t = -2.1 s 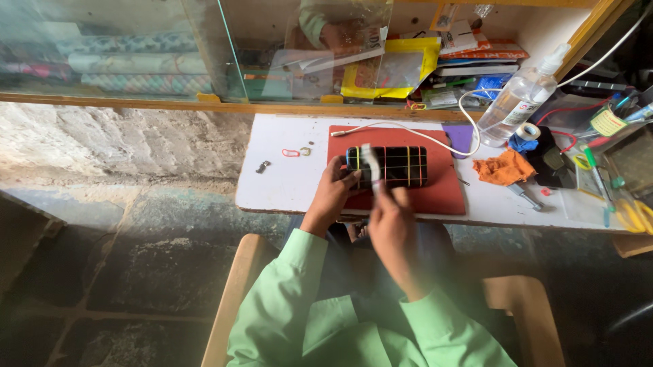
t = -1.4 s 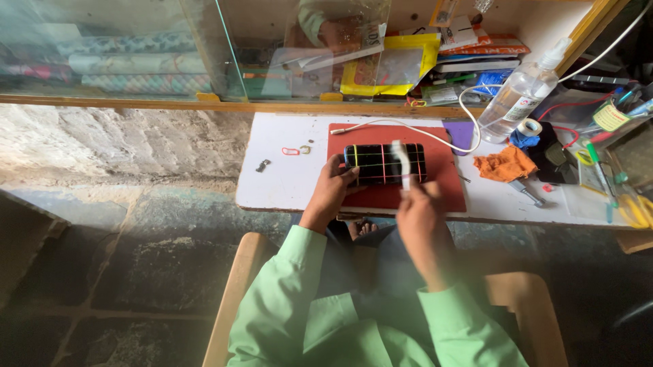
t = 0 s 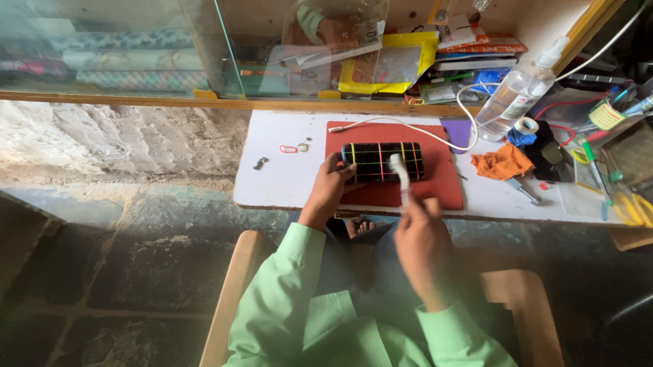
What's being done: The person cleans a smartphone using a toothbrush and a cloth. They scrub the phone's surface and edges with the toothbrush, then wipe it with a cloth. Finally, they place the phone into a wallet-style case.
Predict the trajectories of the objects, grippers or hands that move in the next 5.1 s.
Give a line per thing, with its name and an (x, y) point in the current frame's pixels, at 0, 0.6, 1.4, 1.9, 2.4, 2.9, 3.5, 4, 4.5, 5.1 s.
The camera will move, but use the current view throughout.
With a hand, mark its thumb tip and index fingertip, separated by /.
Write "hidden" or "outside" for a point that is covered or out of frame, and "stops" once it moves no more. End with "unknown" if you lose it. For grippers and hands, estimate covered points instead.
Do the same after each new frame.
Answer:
white and purple toothbrush: (405, 191) (424, 200) (428, 209) (427, 194) (426, 175) (367, 171) (361, 185) (373, 190) (392, 202) (422, 205)
left hand: (353, 164)/(353, 156) (352, 163)/(354, 157) (351, 163)/(355, 159) (353, 164)/(354, 149) (354, 164)/(354, 148) (352, 164)/(354, 147) (333, 149)/(353, 151) (339, 157)/(356, 151) (346, 159)/(358, 149) (347, 161)/(356, 155)
right hand: (407, 214)/(407, 195) (422, 220)/(424, 197) (424, 229)/(429, 210) (427, 210)/(428, 191) (425, 188)/(428, 170) (373, 189)/(369, 170) (368, 207)/(363, 186) (381, 212)/(376, 191) (396, 221)/(395, 201) (427, 226)/(425, 205)

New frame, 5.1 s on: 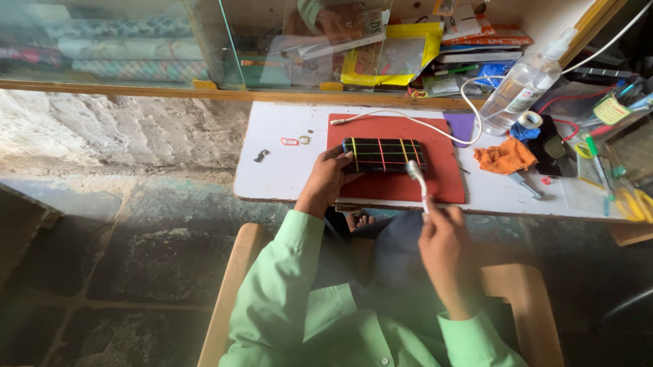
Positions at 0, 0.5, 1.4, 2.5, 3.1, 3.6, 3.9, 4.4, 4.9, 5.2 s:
white and purple toothbrush: (424, 197) (424, 185) (405, 177) (370, 184) (374, 184) (437, 185) (437, 175) (440, 190) (405, 198) (365, 194)
right hand: (429, 218)/(428, 197) (423, 207)/(426, 186) (406, 196)/(408, 178) (378, 207)/(372, 186) (377, 207)/(373, 185) (437, 201)/(437, 185) (436, 188)/(435, 173) (442, 205)/(441, 190) (397, 223)/(401, 201) (357, 222)/(360, 201)

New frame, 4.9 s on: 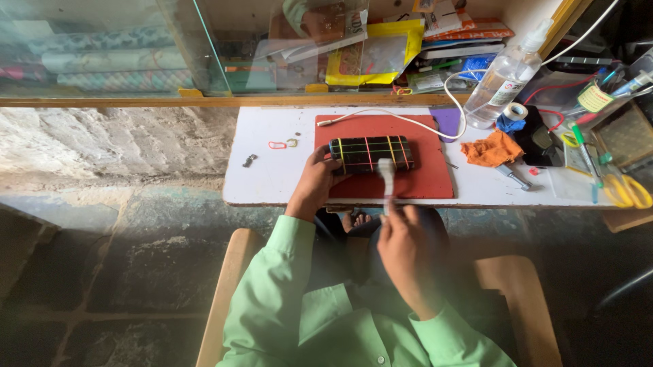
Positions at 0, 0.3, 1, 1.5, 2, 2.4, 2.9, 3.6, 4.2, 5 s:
white and purple toothbrush: (389, 196) (348, 193) (414, 164) (349, 167) (348, 166) (412, 169) (378, 176) (548, 134) (555, 135) (555, 135)
left hand: (338, 161)/(342, 144) (337, 158)/(339, 144) (343, 156)/(340, 139) (343, 157)/(339, 139) (342, 157)/(339, 139) (343, 157)/(340, 140) (342, 157)/(339, 140) (340, 156)/(337, 139) (347, 162)/(348, 137) (335, 139)/(334, 123)
right hand: (386, 220)/(388, 198) (346, 222)/(348, 200) (412, 179)/(416, 162) (350, 192)/(350, 169) (354, 190)/(350, 168) (412, 184)/(415, 167) (381, 192)/(380, 178) (560, 120)/(568, 111) (405, 168)/(410, 151) (367, 181)/(381, 143)

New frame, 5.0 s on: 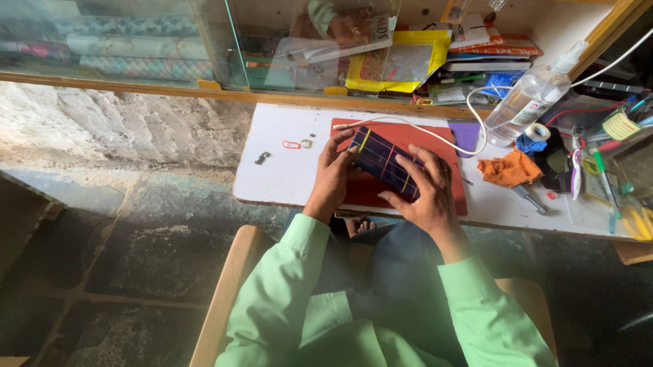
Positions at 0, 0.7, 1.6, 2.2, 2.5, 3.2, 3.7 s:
black smartphone wrapped in rubber bands: (389, 163) (405, 144) (416, 150) (414, 154) (414, 155) (413, 155) (461, 111)
left hand: (354, 148)/(354, 132) (352, 147)/(356, 132) (365, 156)/(371, 146) (366, 157)/(370, 147) (367, 159)/(371, 149) (375, 162)/(377, 153) (379, 160)/(381, 156)
right hand: (382, 194)/(401, 157) (395, 163)/(395, 141) (444, 140)/(403, 134) (439, 144)/(405, 132) (424, 156)/(405, 140) (420, 154)/(405, 140) (465, 122)/(475, 95)

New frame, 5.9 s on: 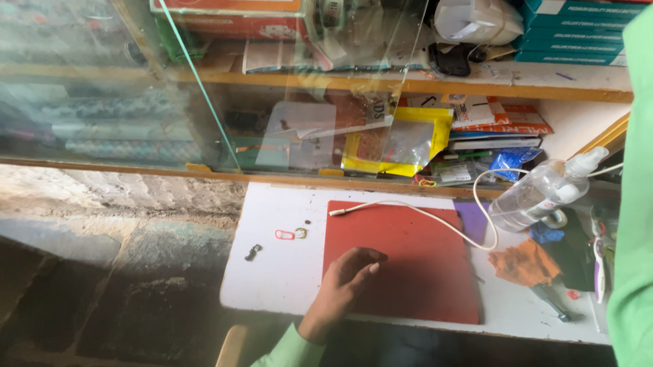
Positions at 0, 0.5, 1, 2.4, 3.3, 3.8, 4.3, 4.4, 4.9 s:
yellow-edged plastic packet: (398, 141) (398, 141) (398, 141) (395, 139) (396, 122) stops
left hand: (376, 267)/(381, 261) (310, 276)/(312, 264) (219, 268)/(224, 255) (216, 271)/(215, 259) (221, 270)/(215, 258) (235, 280)/(222, 269) (340, 352)/(333, 327) (340, 356)/(333, 330) outside/(298, 351)

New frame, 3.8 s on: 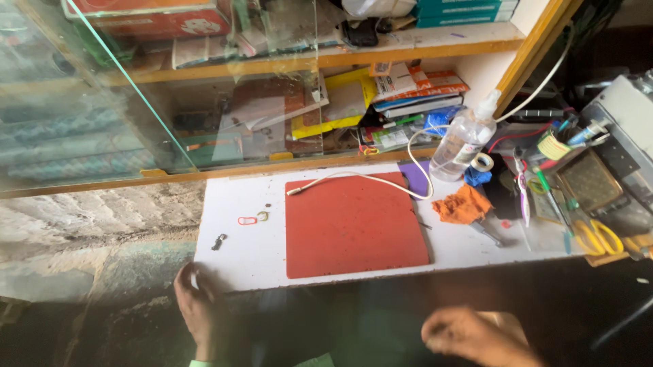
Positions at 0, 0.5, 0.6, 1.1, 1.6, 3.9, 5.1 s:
white charging cable: (418, 197) (418, 197) (418, 197) (418, 197) (418, 197) (461, 163) hidden
left hand: (201, 271)/(187, 263) (314, 316)/(303, 295) (316, 321)/(306, 300) (292, 353)/(282, 334) (297, 351)/(283, 329) (294, 244)/(288, 237) (293, 240)/(290, 234)
right hand: (430, 341)/(426, 331) (409, 351)/(425, 336) (407, 351)/(423, 334) (408, 351)/(423, 332) (405, 350)/(413, 324) (468, 120)/(458, 112) (292, 119)/(285, 82)

